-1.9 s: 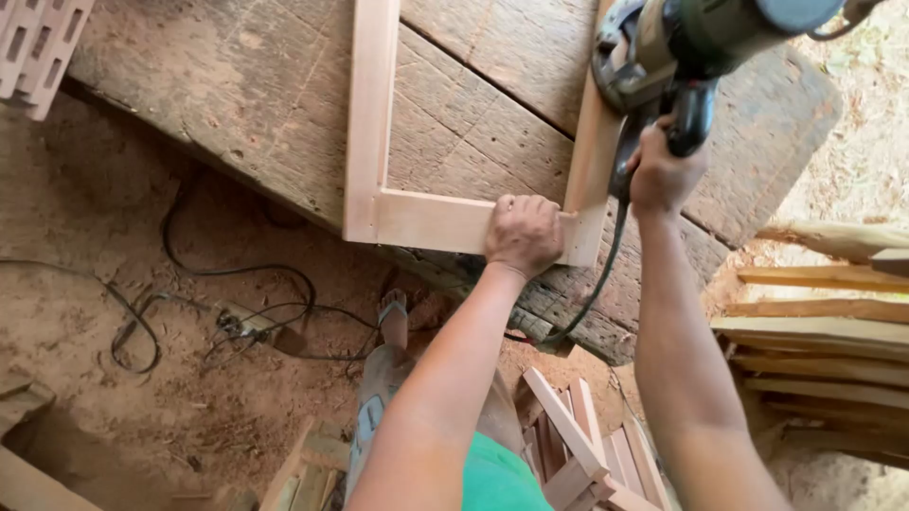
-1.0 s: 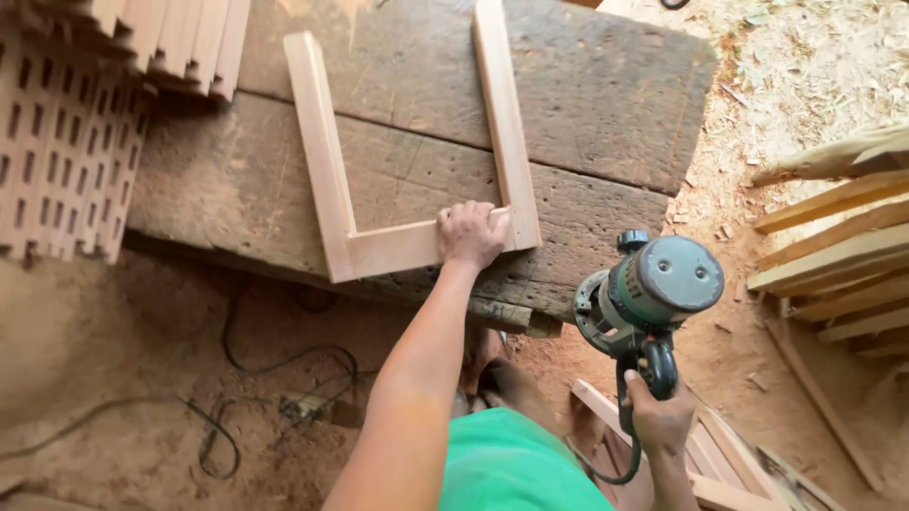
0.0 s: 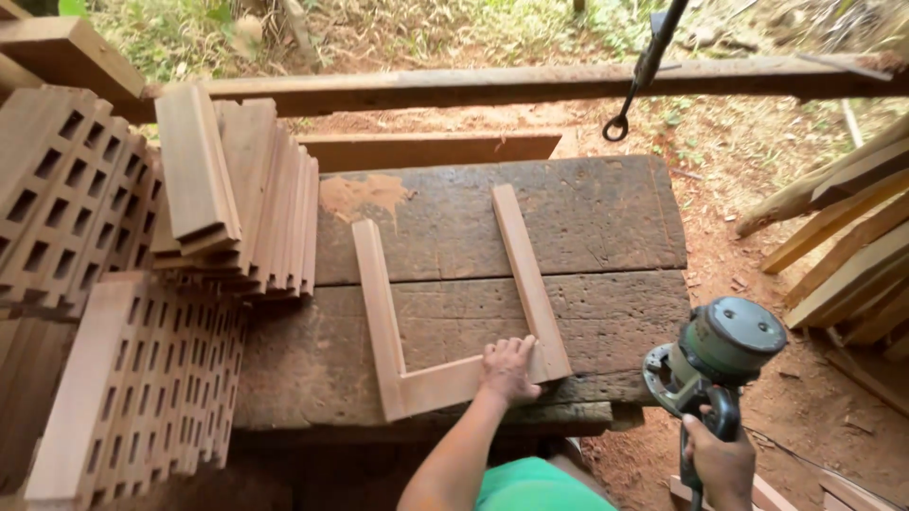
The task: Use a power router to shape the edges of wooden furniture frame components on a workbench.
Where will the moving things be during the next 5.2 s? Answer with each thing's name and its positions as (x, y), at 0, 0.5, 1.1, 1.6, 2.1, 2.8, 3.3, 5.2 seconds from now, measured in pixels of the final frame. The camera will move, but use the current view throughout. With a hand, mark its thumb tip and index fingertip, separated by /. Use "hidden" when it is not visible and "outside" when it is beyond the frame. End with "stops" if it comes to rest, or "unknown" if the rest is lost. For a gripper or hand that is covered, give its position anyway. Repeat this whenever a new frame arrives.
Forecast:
green power router: (713, 358) (696, 346) (699, 362) (714, 379) (706, 368) (691, 361) (681, 360) hidden
U-shaped wooden frame: (469, 380) (428, 395) (370, 303) (385, 290) (374, 298) (356, 385) (335, 316) (356, 308)
left hand: (533, 383)/(529, 336) (471, 429)/(493, 401) (520, 388)/(509, 346) (512, 373)/(508, 337) (433, 378)/(430, 356) (457, 422)/(436, 401) (393, 298)/(342, 227) (386, 279)/(325, 276)
right hand: (694, 421)/(699, 414) (682, 405)/(688, 394) (673, 422)/(679, 409) (703, 444)/(707, 432) (684, 428)/(689, 416) (669, 426)/(671, 416) (652, 419)/(664, 402) unknown

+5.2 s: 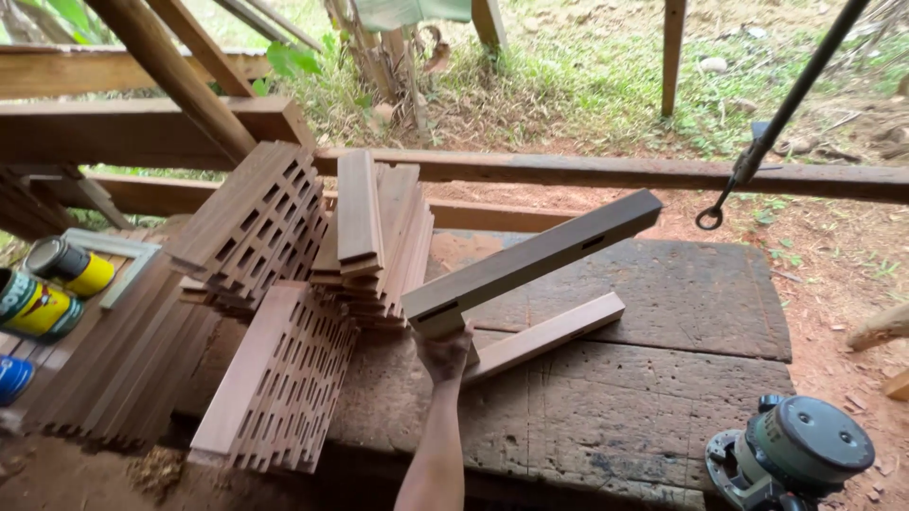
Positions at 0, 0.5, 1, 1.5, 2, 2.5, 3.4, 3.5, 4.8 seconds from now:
green power router: hidden hidden (800, 446) (803, 439) (799, 443) (800, 428) (782, 431) (784, 427) (723, 414)
U-shaped wooden frame: (449, 341) (443, 271) (514, 254) (520, 257) (524, 267) (529, 272) (523, 282) (524, 279) (519, 274)
left hand: (478, 316)/(426, 310) (487, 291)/(471, 234) (539, 273)/(535, 240) (541, 268)/(538, 247) (549, 277)/(545, 250) (551, 282)/(551, 262) (487, 401)/(452, 386) (490, 392)/(452, 378) (481, 368)/(449, 354)

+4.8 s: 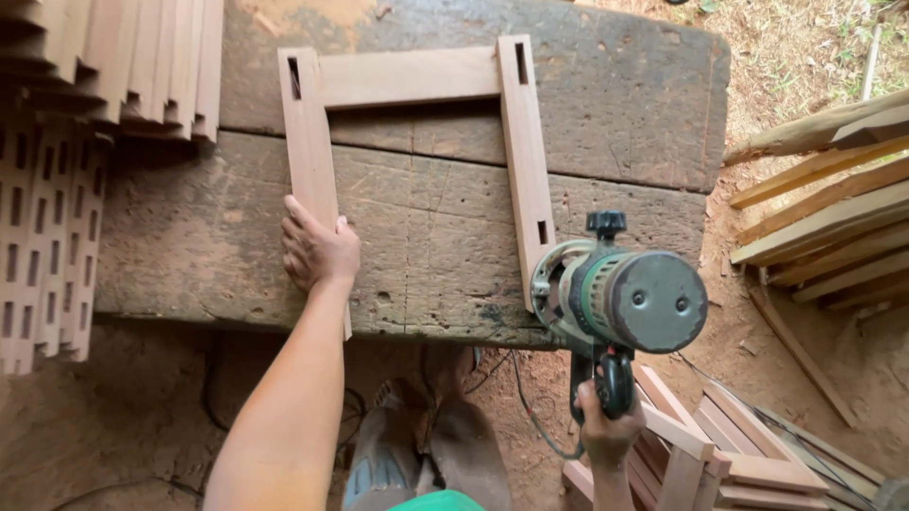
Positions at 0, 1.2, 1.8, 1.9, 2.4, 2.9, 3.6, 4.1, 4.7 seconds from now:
green power router: (618, 301) (601, 240) (627, 283) (629, 286) (629, 292) (622, 273) (607, 211) (583, 174) (559, 122)
U-shaped wooden frame: (409, 77) (427, 181) (535, 206) (537, 207) hidden hidden (492, 169) (469, 132) (385, 96)
left hand: (339, 219)/(287, 196) (362, 220)/(325, 204) (383, 206)/(377, 224) (383, 206)/(377, 224) unknown
right hand: (586, 386)/(601, 370) (582, 326)/(589, 315) (596, 371)/(599, 359) (598, 374)/(601, 362) (597, 379)/(601, 369) (597, 362)/(602, 351) (597, 301)/(602, 290) (577, 262)/(581, 249) (563, 207)/(566, 195)

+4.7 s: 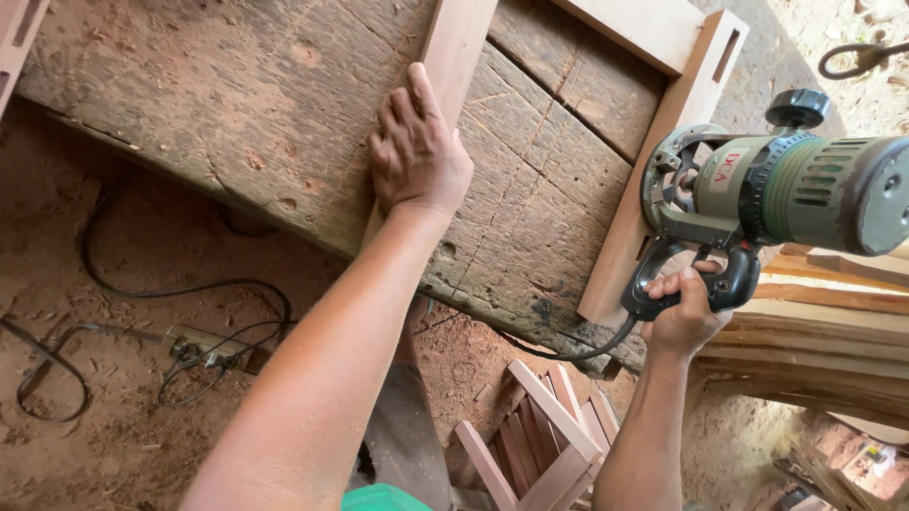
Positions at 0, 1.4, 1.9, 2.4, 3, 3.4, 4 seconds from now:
green power router: (760, 192) (803, 91) (803, 93) (796, 88) (744, 229) (700, 314) (657, 389)
U-shaped wooden frame: (625, 17) outside outside (620, 15) (618, 7) (654, 67) (674, 189)
left hand: (441, 123)/(410, 65) (445, 116)/(413, 55) (443, 115)/(414, 54) (442, 117)/(409, 53) (442, 127)/(406, 62) (449, 128)/(421, 63) (457, 131)/(432, 69)
right hand: (692, 272)/(704, 263) (740, 180)/(750, 168) (734, 178)/(745, 167) (731, 176)/(740, 167) (661, 300)/(677, 290) (624, 377)/(639, 370) (588, 447)/(602, 441)

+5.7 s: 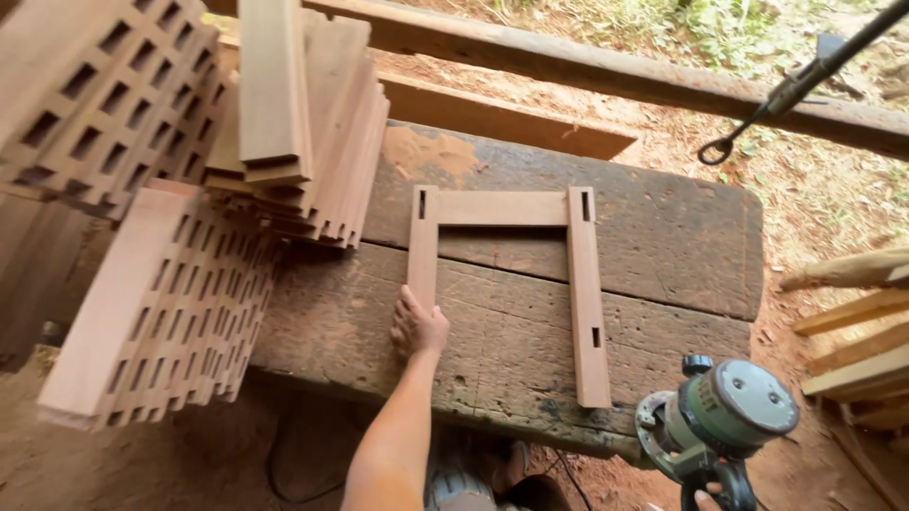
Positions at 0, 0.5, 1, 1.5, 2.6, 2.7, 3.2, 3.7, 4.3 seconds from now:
green power router: hidden hidden (671, 424) (724, 432) (726, 430) (726, 429) (710, 418) (704, 412) (710, 394)
U-shaped wooden frame: (503, 207) (472, 224) (543, 214) (591, 320) (588, 323) (587, 321) (574, 322) (530, 365) (484, 375)
left hand: (436, 310)/(403, 288) (589, 375)/(541, 335) (502, 368)/(501, 343) (449, 355)/(451, 332) (525, 398)/(521, 391) (519, 388)/(515, 392) (580, 374)/(533, 328) (483, 426)/(483, 370) (531, 340)/(509, 312)

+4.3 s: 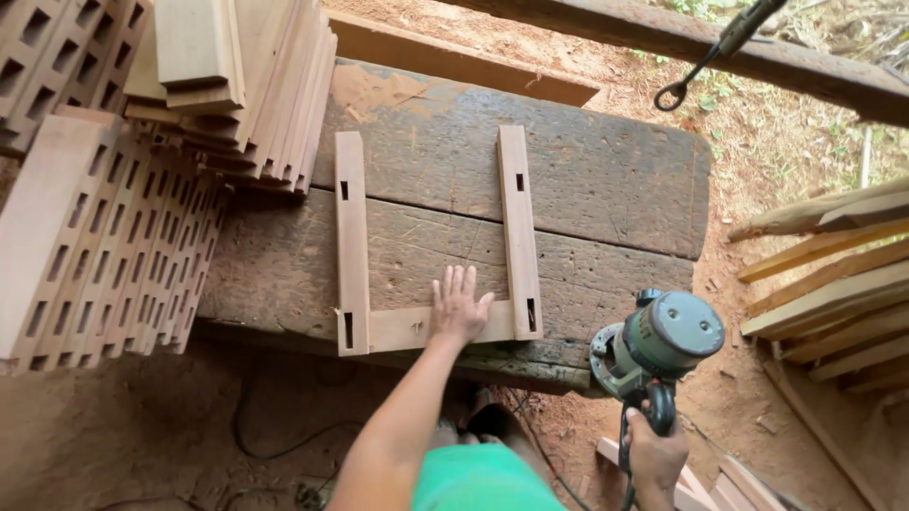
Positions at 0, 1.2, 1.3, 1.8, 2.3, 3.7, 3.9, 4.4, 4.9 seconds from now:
green power router: (656, 345) (590, 223) (590, 222) (590, 221) (611, 254) (582, 228) (579, 217) (565, 201) (562, 180)
U-shaped wooden frame: (440, 326) (451, 327) (452, 328) (467, 320) (474, 324) (462, 314) (463, 314) (463, 319) (462, 322)
left hand: (488, 293)/(469, 265) (537, 266)/(509, 241) (548, 257)/(518, 231) (545, 255)/(519, 237) (559, 276)/(539, 238) (492, 278)/(491, 295) (492, 279)/(491, 290) (491, 286)/(490, 297) (492, 288)/(489, 295)
right hand: (637, 413)/(644, 409) (593, 298)/(596, 294) (592, 298)/(595, 293) (592, 299)/(596, 290) (607, 337)/(614, 325) (592, 301)/(595, 291) (593, 288)/(596, 277) (578, 270)/(581, 260) (575, 246)/(575, 238)

